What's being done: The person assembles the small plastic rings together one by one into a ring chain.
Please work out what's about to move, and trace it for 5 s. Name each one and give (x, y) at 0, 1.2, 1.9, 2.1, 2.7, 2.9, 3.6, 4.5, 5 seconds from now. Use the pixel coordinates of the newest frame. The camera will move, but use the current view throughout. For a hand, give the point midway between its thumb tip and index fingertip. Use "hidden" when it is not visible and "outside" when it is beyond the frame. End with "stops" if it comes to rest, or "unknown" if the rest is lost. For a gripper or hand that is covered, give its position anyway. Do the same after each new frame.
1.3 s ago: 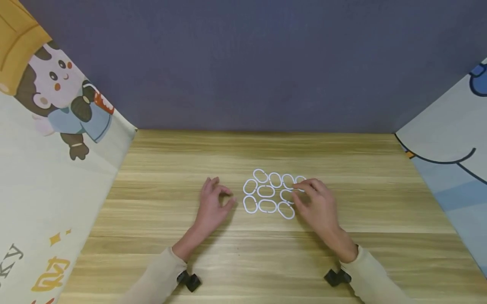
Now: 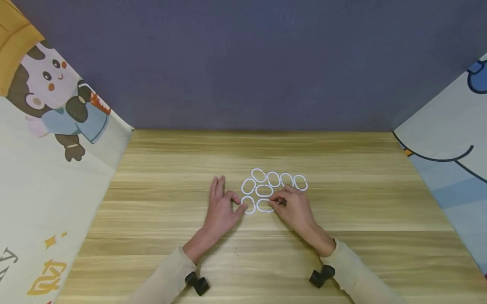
white plastic ring: (248, 205) (246, 204) (246, 199) (246, 195) (253, 195) (254, 197) (254, 196) (255, 205) (257, 204)
white plastic ring: (265, 205) (266, 205) (266, 200) (266, 198) (267, 191) (266, 193) (264, 195) (266, 200) (264, 205)
left hand: (244, 209) (243, 201) (244, 195) (245, 193) (250, 197) (251, 199) (251, 200) (253, 202) (254, 204)

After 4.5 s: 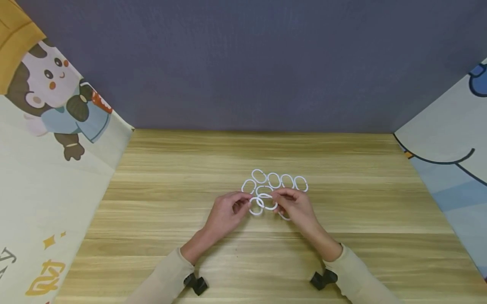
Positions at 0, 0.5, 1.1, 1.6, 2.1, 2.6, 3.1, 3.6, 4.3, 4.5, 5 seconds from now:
white plastic ring: (267, 202) (265, 207) (263, 210) (262, 206) (261, 207) stops
right hand: (274, 197) (271, 201) (268, 207) (270, 205) (281, 200) (292, 204) (284, 215) (284, 219) (284, 218) (283, 219) (284, 213)

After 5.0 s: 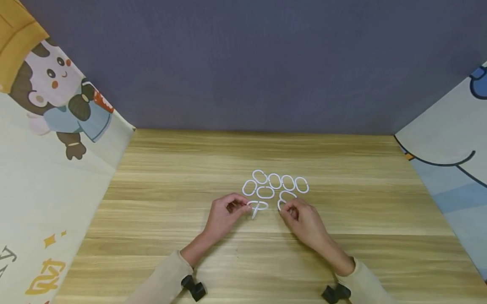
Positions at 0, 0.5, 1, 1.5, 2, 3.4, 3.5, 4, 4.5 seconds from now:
white plastic ring: (255, 212) (256, 213) (256, 213) (256, 213) (258, 213) (258, 211) (263, 215) (262, 221) (264, 219)
white plastic ring: (258, 205) (258, 206) (258, 205) (258, 204) (259, 205) (261, 207) (267, 210) (262, 218) (258, 216)
white plastic ring: (284, 207) (283, 202) (280, 200) (272, 202) (267, 204) (268, 217) (267, 217) (265, 221) (263, 211)
left hand: (252, 208) (252, 208) (252, 208) (252, 208) (254, 210) (254, 208) (254, 209) (261, 218) (257, 213)
right hand: (285, 214) (290, 206) (289, 201) (281, 203) (276, 205) (271, 213) (270, 214) (268, 219) (271, 214)

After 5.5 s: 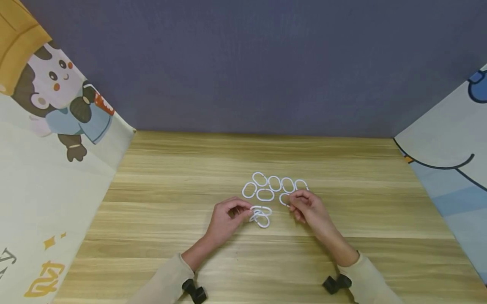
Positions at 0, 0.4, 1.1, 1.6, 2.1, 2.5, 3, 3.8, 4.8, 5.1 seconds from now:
white plastic ring: (288, 200) (288, 200) (288, 200) (287, 206) (286, 204) (285, 199) (281, 200) (270, 201) (269, 205) (269, 206)
right hand: (292, 200) (296, 198) (296, 200) (295, 203) (295, 203) (294, 199) (291, 201) (282, 204) (279, 208) (279, 208)

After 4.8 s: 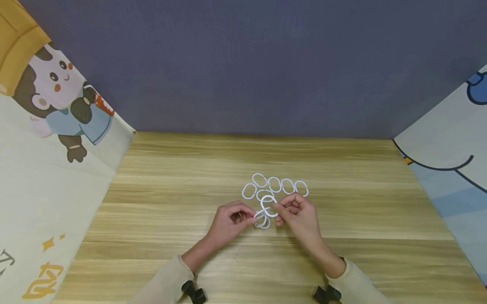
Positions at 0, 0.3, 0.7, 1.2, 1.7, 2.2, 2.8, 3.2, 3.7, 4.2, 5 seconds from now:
white plastic ring: (269, 206) (269, 207) (268, 208) (272, 212) (271, 215) (271, 217) (267, 222) (266, 220) (264, 216) stops
right hand: (280, 209) (279, 209) (278, 209) (278, 208) (277, 211) (274, 212) (270, 218) (269, 218) (274, 212) (280, 206) (294, 199)

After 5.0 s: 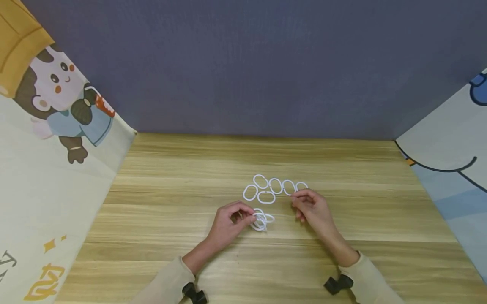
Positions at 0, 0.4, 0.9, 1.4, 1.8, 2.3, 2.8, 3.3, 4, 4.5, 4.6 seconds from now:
white plastic ring: (302, 189) (302, 189) (302, 189) (303, 190) (302, 190) (300, 191) (304, 187) (309, 185) (303, 186) (292, 192) (291, 193)
right hand: (295, 200) (304, 198) (308, 198) (304, 199) (303, 199) (304, 199) (309, 194) (313, 195) (307, 195) (299, 201) (298, 202)

